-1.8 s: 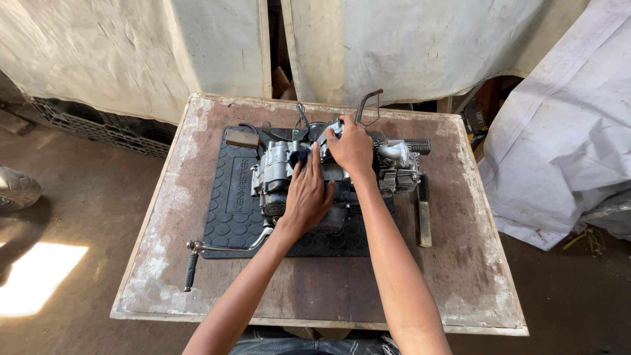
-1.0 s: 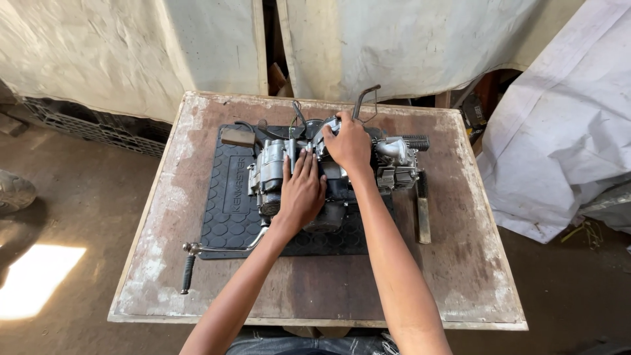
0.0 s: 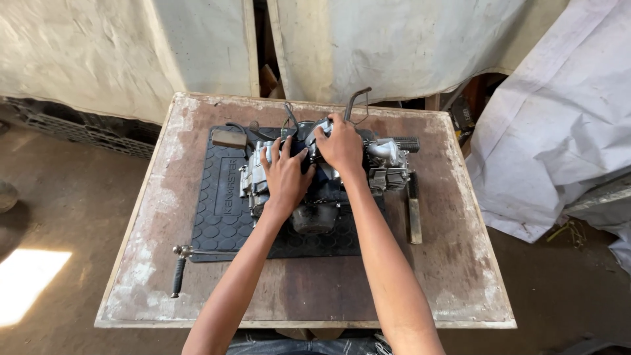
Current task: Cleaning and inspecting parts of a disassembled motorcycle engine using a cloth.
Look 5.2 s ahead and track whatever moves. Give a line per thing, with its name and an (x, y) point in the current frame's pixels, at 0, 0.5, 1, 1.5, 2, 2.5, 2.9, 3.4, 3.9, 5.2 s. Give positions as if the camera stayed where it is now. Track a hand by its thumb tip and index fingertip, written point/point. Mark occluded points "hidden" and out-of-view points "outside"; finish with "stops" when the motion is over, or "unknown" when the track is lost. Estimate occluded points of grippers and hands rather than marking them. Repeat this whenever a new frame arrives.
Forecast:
dark blue cloth: (309, 164) (321, 173) (313, 168) (318, 170) (296, 159) (295, 157) (301, 168) (299, 174) (296, 177) (279, 168)
left hand: (312, 168)/(305, 152) (336, 182)/(305, 154) (327, 185)/(304, 154) (308, 159)/(305, 142) (304, 152)/(301, 143) (299, 150)/(302, 143) (292, 146)/(298, 142) (289, 150)/(297, 146) (279, 149)/(289, 143) (266, 139)/(280, 134)
right hand: (319, 130)/(330, 120) (320, 130)/(330, 120) (320, 130)/(329, 119) (319, 133)/(330, 120) (296, 191)/(298, 166) (275, 181)/(303, 157) (290, 198)/(313, 171) (282, 209)/(310, 182) (280, 214)/(300, 183) (269, 193)/(284, 159)

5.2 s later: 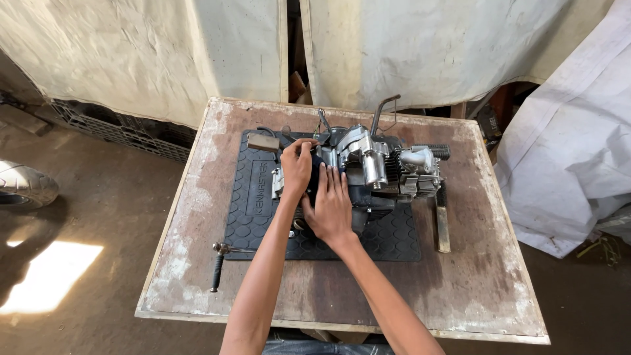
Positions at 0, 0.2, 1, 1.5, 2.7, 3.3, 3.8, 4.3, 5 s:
dark blue cloth: (315, 172) (311, 165) (316, 166) (314, 158) (313, 149) (313, 164) (318, 188) (313, 195) (315, 202)
right hand: (305, 195)/(321, 163) (305, 194)/(318, 158) (306, 190)/(324, 161) (305, 187)/(323, 158) (304, 173)/(322, 148) (305, 191)/(322, 160) (318, 211)/(326, 182) (302, 228)/(310, 196) (317, 229)/(325, 199)

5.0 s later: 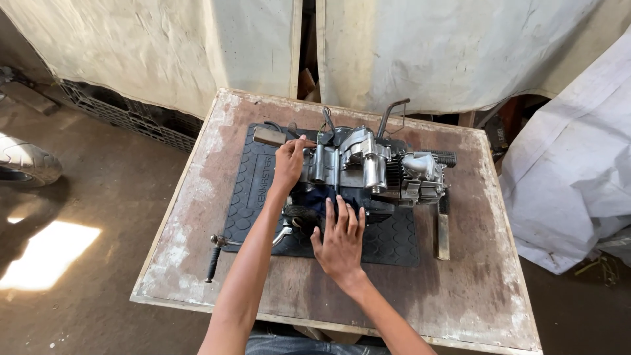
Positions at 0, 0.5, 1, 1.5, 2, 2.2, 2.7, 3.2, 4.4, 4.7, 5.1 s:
dark blue cloth: (317, 201) (311, 199) (303, 196) (303, 192) (309, 194) (305, 197) (313, 194) (310, 194) (316, 199) stops
right hand: (317, 228)/(328, 199) (306, 228)/(304, 199) (299, 228)/(293, 205) (304, 220)/(292, 210) (321, 221)/(310, 203) (321, 228)/(308, 205) (319, 221)/(309, 193) (314, 219)/(307, 192) (323, 229)/(314, 204) (316, 226)/(310, 201) (320, 224)/(313, 204)

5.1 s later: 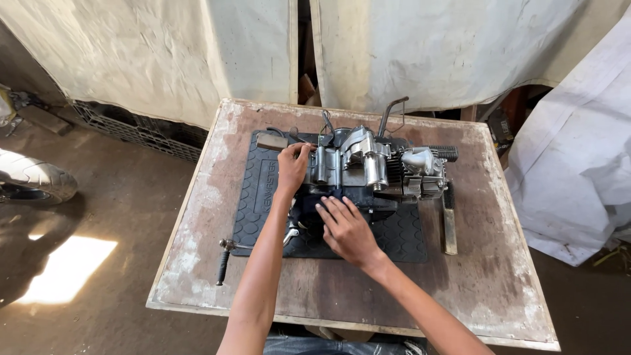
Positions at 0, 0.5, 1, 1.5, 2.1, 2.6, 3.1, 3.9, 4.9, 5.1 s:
dark blue cloth: (318, 202) (349, 176) (363, 160) (365, 165) (369, 164) (373, 163) (376, 166) (382, 177) (371, 137) (359, 147)
right hand: (325, 223)/(317, 204) (371, 175)/(361, 165) (361, 170)/(383, 162) (363, 171)/(376, 159) (362, 168)/(382, 173) (359, 169)/(372, 182) (366, 175)/(391, 172) (364, 174)/(371, 182) (356, 141)/(383, 123) (347, 157)/(378, 131)

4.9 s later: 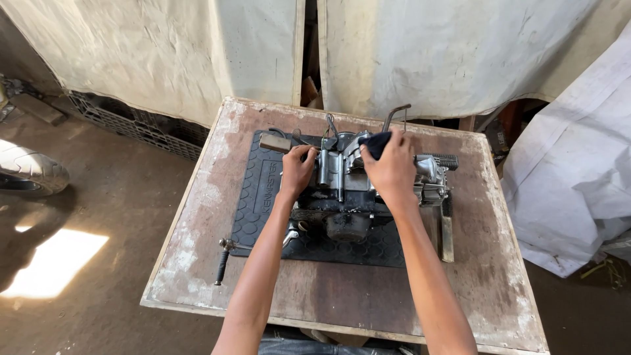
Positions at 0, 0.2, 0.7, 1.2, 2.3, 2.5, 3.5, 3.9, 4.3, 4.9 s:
dark blue cloth: (377, 144) (364, 153) (372, 156) (372, 156) (368, 130) (364, 135) (361, 132) (362, 131) (379, 129) (365, 127)
left hand: (313, 148)/(319, 149) (312, 148)/(318, 149) (313, 147)/(319, 145) (319, 148)/(322, 146) (383, 148)/(363, 126) (387, 159)/(361, 135) (391, 151)/(356, 132) (388, 151)/(358, 132) (390, 150)/(377, 128) (386, 150)/(359, 128)
right hand: (363, 148)/(391, 131) (354, 162)/(384, 139) (388, 134)/(397, 139) (389, 140)/(400, 139) (398, 144)/(405, 138) (400, 138)/(406, 136) (411, 136)/(409, 135) stops

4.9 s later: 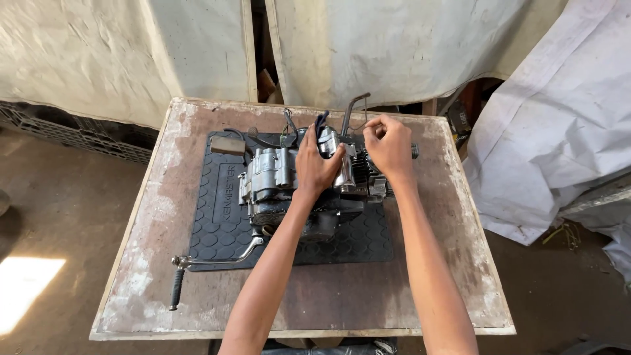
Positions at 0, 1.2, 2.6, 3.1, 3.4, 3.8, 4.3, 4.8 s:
dark blue cloth: (320, 123) (320, 124) (322, 126) (321, 123) (335, 123) (331, 121) (334, 123) (337, 124)
left hand: (343, 146)/(314, 124) (346, 147)/(315, 124) (344, 146)/(314, 127) (344, 147)/(318, 126) (345, 147)/(332, 125) (345, 148)/(324, 122) (345, 147)/(328, 123) (344, 148)/(333, 124)

